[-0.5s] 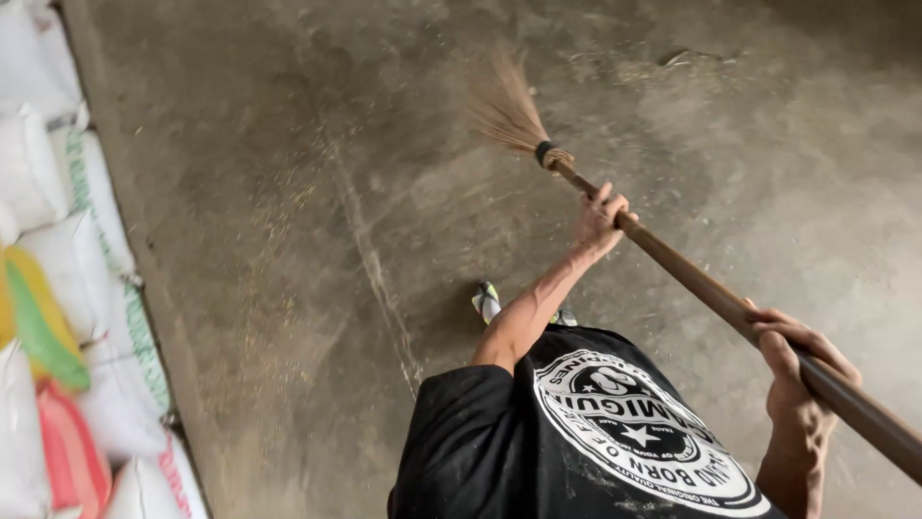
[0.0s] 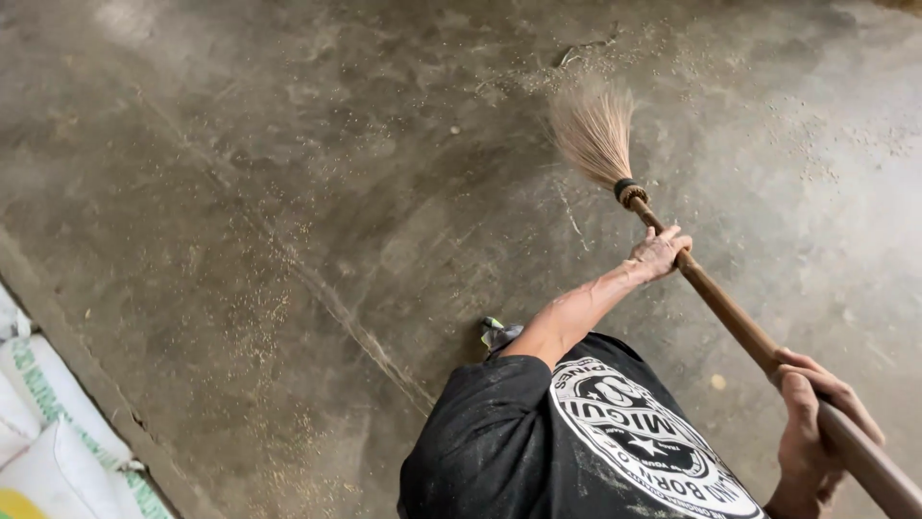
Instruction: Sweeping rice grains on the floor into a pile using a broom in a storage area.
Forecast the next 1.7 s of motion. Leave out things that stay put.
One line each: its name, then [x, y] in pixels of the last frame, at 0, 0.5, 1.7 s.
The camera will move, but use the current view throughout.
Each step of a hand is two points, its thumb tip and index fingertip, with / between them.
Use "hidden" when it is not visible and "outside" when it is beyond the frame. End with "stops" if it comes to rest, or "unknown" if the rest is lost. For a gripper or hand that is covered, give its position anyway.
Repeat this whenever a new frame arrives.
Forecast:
stick broom with wooden handle: [691, 271] [587, 269] [406, 315]
left hand: [680, 258]/[687, 250] [590, 258]/[588, 248] [380, 318]/[371, 326]
right hand: [795, 379]/[787, 377] [655, 323]/[650, 322] [417, 306]/[413, 309]

